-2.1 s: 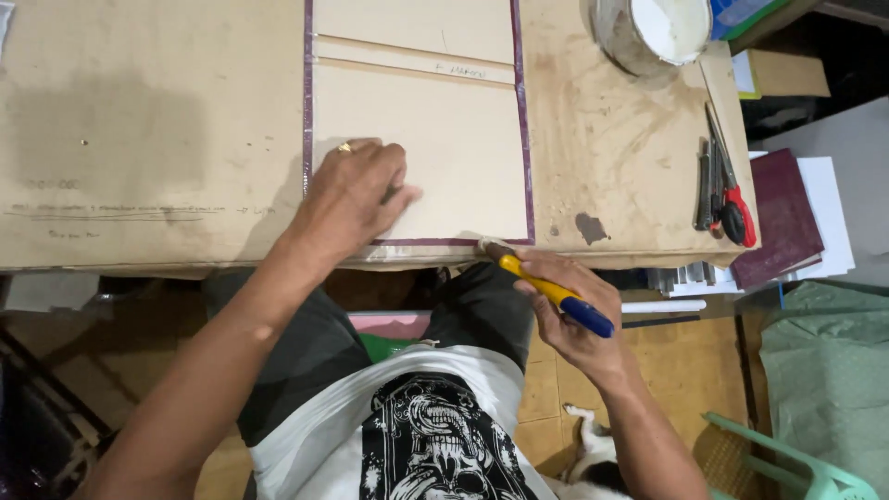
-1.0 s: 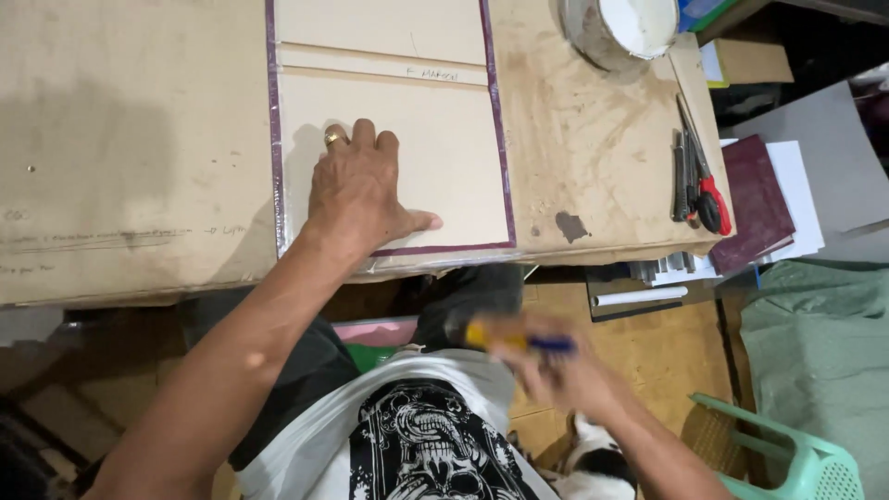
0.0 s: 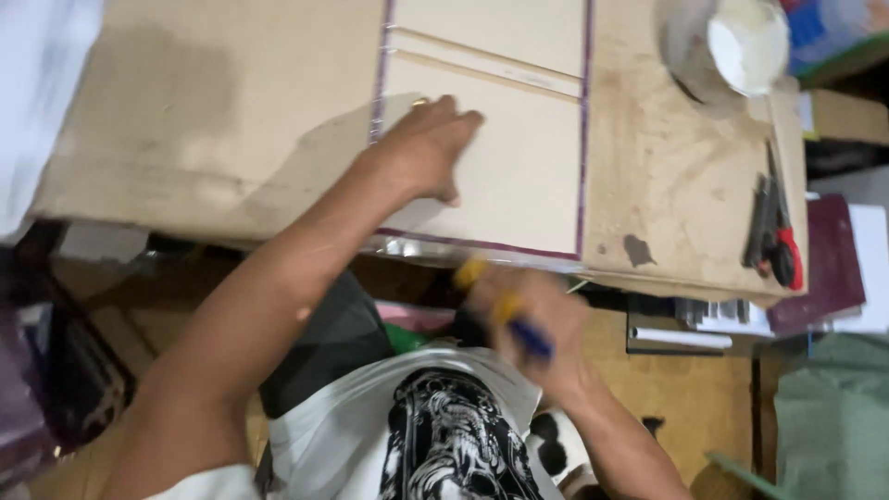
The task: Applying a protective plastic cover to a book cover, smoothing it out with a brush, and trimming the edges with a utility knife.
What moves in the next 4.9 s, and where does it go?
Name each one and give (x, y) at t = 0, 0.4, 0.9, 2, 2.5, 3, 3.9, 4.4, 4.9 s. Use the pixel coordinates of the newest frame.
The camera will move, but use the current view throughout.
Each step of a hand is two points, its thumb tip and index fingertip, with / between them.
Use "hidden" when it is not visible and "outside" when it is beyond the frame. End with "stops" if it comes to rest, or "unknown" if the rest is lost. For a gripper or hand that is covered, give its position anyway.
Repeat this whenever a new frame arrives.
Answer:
paintbrush with yellow and blue handle: (497, 299) (560, 301) (515, 281) (440, 250) (354, 254) (400, 261) (528, 313) (601, 288) (742, 222)
left hand: (453, 209)/(473, 133) (428, 213)/(453, 158) (376, 229)/(394, 159) (426, 194)/(401, 152) (422, 187)/(407, 150) (441, 190)/(416, 151) (485, 219)/(428, 162) (495, 226)/(419, 163) (352, 184)/(353, 185)
right hand: (465, 339)/(463, 336) (561, 303)/(558, 279) (503, 292)/(503, 277) (418, 271)/(415, 267) (365, 266)/(372, 255) (383, 314)/(380, 301) (527, 340)/(520, 323) (581, 312)/(571, 299) (746, 215)/(733, 204)

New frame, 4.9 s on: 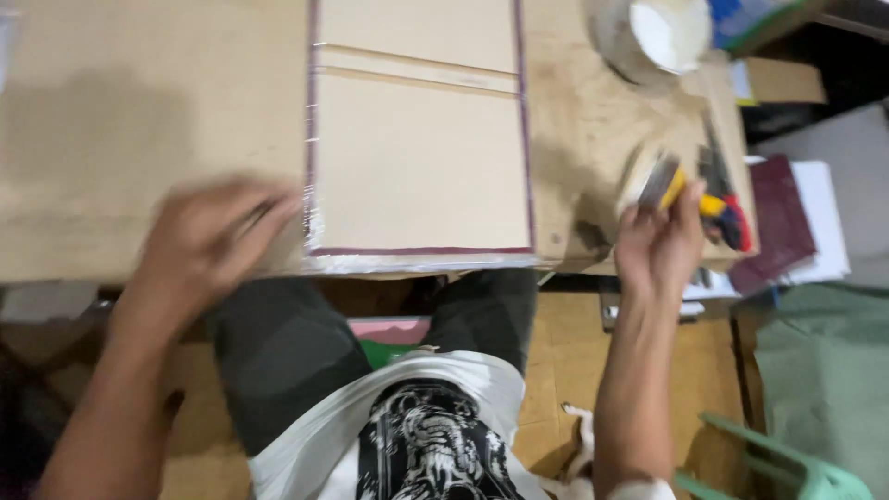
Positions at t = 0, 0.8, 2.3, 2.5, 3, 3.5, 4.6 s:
paintbrush with yellow and blue handle: (683, 194) (682, 117) stops
maroon hardbound book cover with clear plastic wrap: (418, 72) (418, 72) (406, 44) (405, 47) stops
left hand: (293, 209)/(296, 210) (341, 314)/(318, 319) (463, 239)/(481, 222) (467, 234)/(482, 223) (477, 223)/(483, 224) (303, 182)/(310, 186) (272, 216)/(299, 219)
right hand: (687, 187)/(674, 178) (595, 194)/(579, 177) (529, 218)/(521, 221) (524, 221)/(519, 224) (501, 238)/(511, 182) (502, 229)/(502, 175) (501, 232)/(502, 173)

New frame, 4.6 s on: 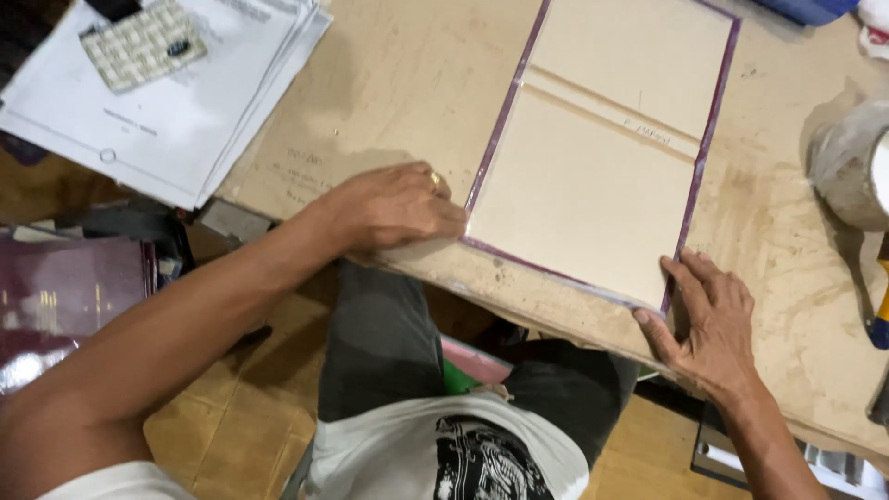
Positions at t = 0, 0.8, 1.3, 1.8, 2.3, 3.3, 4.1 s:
left hand: (440, 222)/(457, 233) (481, 230)/(512, 178) (562, 270)/(587, 196) (576, 273)/(595, 187) (502, 263)/(529, 173) (492, 214)/(515, 176) (540, 260)/(535, 151)
right hand: (642, 318)/(664, 261) (662, 301)/(669, 262) (655, 290)/(659, 252) (590, 262)/(577, 217) (576, 263)/(572, 221) (520, 241)/(534, 193) (547, 242)/(556, 188)

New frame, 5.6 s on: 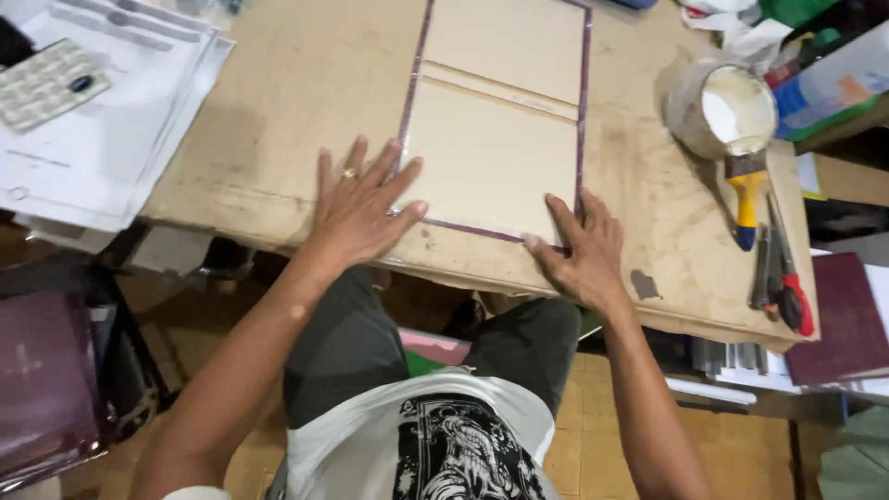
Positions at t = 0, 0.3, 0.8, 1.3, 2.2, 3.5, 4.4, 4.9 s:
maroon hardbound book cover with clear plastic wrap: (499, 93) (501, 97) (498, 118) (521, 163) (473, 233) (469, 232) (500, 266) (505, 266)
left hand: (420, 209)/(417, 167) (386, 184)/(398, 159) (351, 192)/(362, 165) (364, 229)/(340, 198) (389, 214)/(379, 250) (356, 196)/(366, 233) (387, 229)/(389, 264) (388, 224)/(367, 268)
right hand: (528, 247)/(549, 201) (575, 214)/(576, 189) (585, 249)/(576, 227) (616, 233)/(601, 239) (493, 337)/(495, 308) (518, 376)/(495, 363) (427, 412)/(398, 372) (547, 301)/(570, 259)

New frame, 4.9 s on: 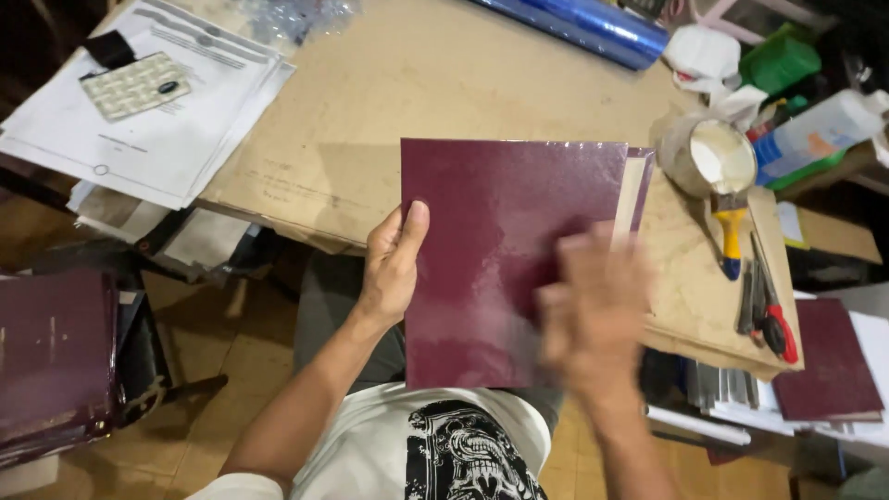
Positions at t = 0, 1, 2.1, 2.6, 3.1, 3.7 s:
maroon hardbound book cover with clear plastic wrap: (517, 261) (477, 189) (543, 261) (521, 261) (515, 269) (539, 251)
left hand: (422, 207)/(399, 245) (357, 157)/(377, 153) (435, 271)/(449, 256) (427, 268)/(440, 250) (430, 273)/(444, 250) (459, 303)/(436, 250)
right hand: (554, 287)/(577, 244) (579, 377)/(559, 382) (620, 309)/(596, 284) (564, 343)/(557, 313) (562, 342)/(545, 321) (604, 298)/(599, 284)

